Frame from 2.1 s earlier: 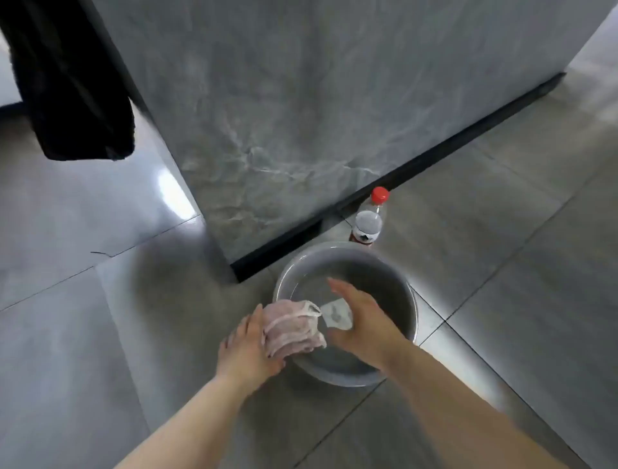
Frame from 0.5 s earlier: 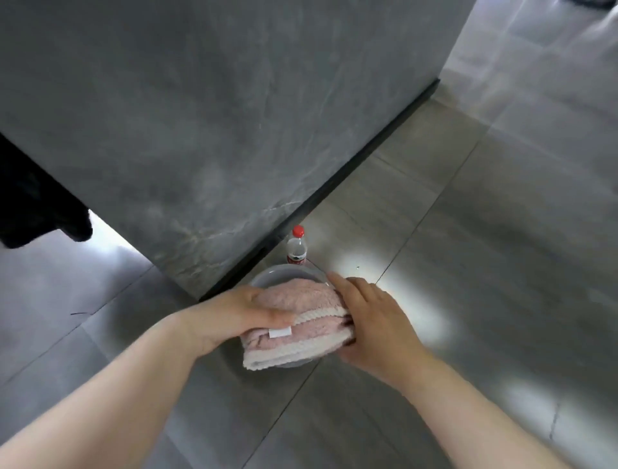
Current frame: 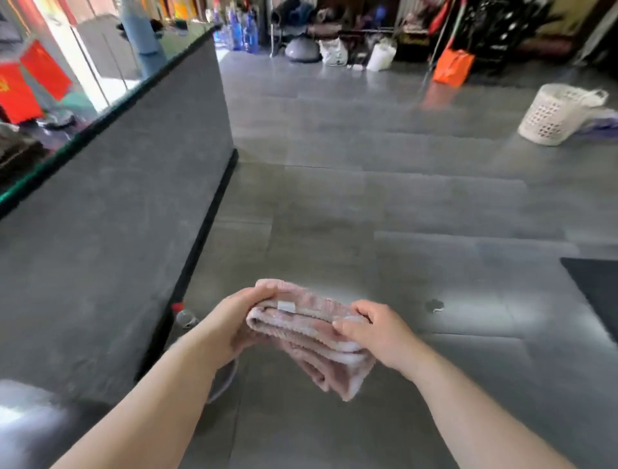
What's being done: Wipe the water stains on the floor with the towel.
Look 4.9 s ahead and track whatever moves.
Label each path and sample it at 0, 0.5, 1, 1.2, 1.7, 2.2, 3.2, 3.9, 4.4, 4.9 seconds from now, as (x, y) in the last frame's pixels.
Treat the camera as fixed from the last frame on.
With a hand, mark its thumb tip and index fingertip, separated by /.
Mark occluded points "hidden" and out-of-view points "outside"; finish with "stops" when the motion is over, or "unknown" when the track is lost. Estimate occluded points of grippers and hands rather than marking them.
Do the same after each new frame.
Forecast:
pink towel with white trim: (314, 334) outside outside outside outside outside (531, 428) (471, 403) (452, 422) (454, 389)
left hand: (287, 289)/(295, 300) outside outside outside outside outside (444, 466)/(410, 448) stops
right hand: (329, 324)/(342, 332) outside outside outside outside outside (514, 433)/(514, 413) (461, 419)/(454, 397) (462, 445)/(450, 437) (435, 403)/(436, 384)

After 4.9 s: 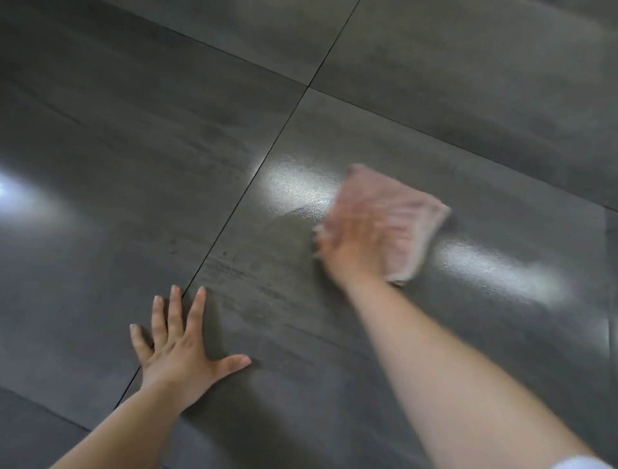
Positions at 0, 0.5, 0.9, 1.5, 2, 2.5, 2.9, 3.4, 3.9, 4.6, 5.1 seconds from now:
pink towel with white trim: (383, 220) (530, 301) (342, 307) (546, 296) (397, 202) (355, 275) outside (350, 271) (518, 258) (560, 318) (434, 321)
left hand: (253, 344)/(193, 277) (254, 342)/(195, 275) (264, 342)/(209, 282) (267, 332)/(230, 284) (262, 317)/(237, 307) (265, 329)/(235, 285) (264, 332)/(239, 280) (253, 326)/(235, 299) (252, 325)/(232, 292) (258, 326)/(234, 282) (259, 315)/(239, 276)
right hand: (320, 229)/(346, 201) (478, 306)/(498, 275) (303, 366)/(306, 329) (480, 280)/(510, 267) (385, 236)/(379, 199) (327, 320)/(322, 283) (566, 382)/(581, 372) (288, 264)/(289, 223) (490, 229)/(511, 220) (519, 286)/(546, 275) (429, 308)/(415, 273)

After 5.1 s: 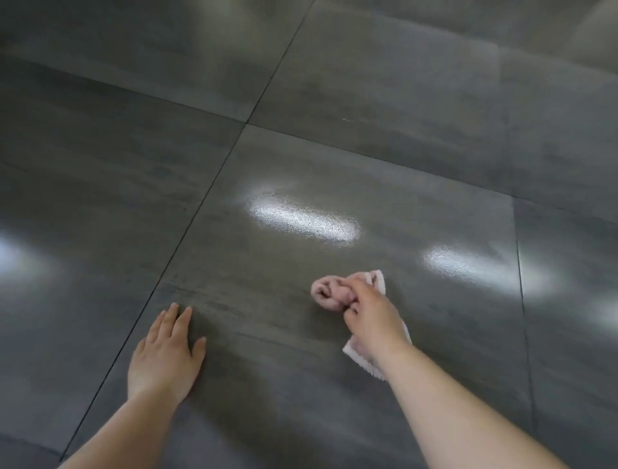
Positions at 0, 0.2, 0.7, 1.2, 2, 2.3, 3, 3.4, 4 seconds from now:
pink towel with white trim: (359, 311) (451, 330) hidden hidden (393, 112) (376, 130) (362, 138) (392, 77) (367, 67)
left hand: (205, 326)/(187, 295) (198, 373)/(204, 358) unknown
right hand: (353, 300)/(342, 272) (467, 303)/(480, 288) unknown

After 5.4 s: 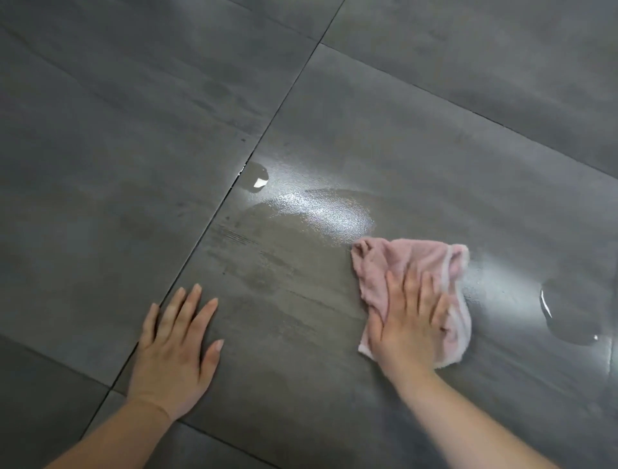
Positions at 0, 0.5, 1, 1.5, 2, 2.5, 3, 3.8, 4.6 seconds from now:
pink towel with white trim: (412, 296) (429, 277) (347, 285) (456, 294) (472, 198) (348, 196) (318, 201) (300, 236) (282, 162)
left hand: (219, 323)/(210, 297) (219, 325)/(211, 299) (221, 322)/(211, 304) (209, 283)/(218, 254) outside (154, 132)/(162, 139) (158, 144)/(160, 149) (146, 187)/(163, 114) (155, 153)/(159, 112)
right hand: (369, 308)/(388, 271) (395, 298)/(406, 258) (328, 309)/(320, 289) (442, 272)/(450, 274) (467, 162)/(466, 169) (336, 182)/(349, 176) (305, 198)/(311, 186) (263, 243)/(277, 224) (251, 183)/(265, 143)

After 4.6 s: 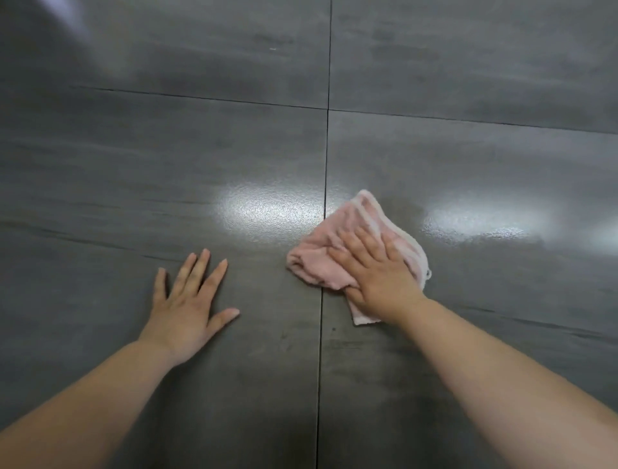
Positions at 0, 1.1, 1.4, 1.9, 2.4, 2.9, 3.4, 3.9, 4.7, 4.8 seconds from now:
pink towel with white trim: (359, 251) (365, 240) (415, 285) hidden hidden outside outside outside outside (607, 193)
left hand: (255, 306)/(220, 250) (233, 290)/(215, 270) (218, 290)/(211, 287) unknown
right hand: (342, 286)/(329, 235) (351, 276)/(343, 249) (406, 281)/(401, 257) unknown

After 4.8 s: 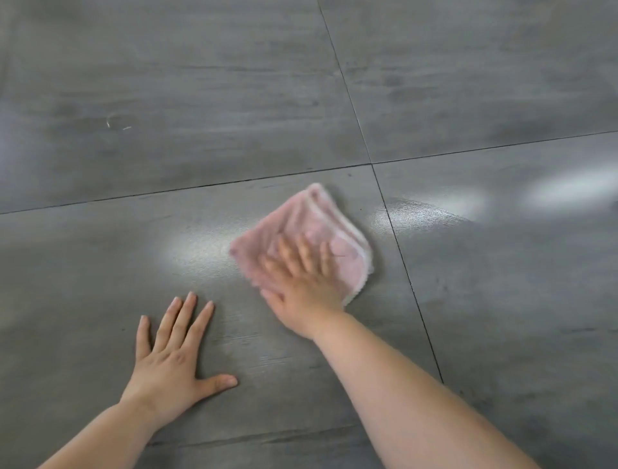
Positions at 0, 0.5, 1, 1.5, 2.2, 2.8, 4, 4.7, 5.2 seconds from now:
pink towel with white trim: (307, 247) (392, 288) (541, 373) (555, 347) (470, 255) (420, 209) (376, 361) (345, 330) (523, 362)
left hand: (243, 357)/(215, 315) (234, 389)/(192, 285) (250, 333)/(228, 282) (259, 356)/(225, 288) (210, 335)/(186, 299) (205, 322)/(189, 309) (210, 325)/(186, 293) (212, 330)/(186, 292) outside
right hand: (265, 272)/(265, 234) (344, 290)/(361, 257) (481, 346)/(507, 330) (506, 332)/(521, 313) (428, 239)/(448, 226) (395, 229)/(396, 207) (355, 413)/(356, 372) (338, 371)/(323, 356) (513, 274)/(469, 254)

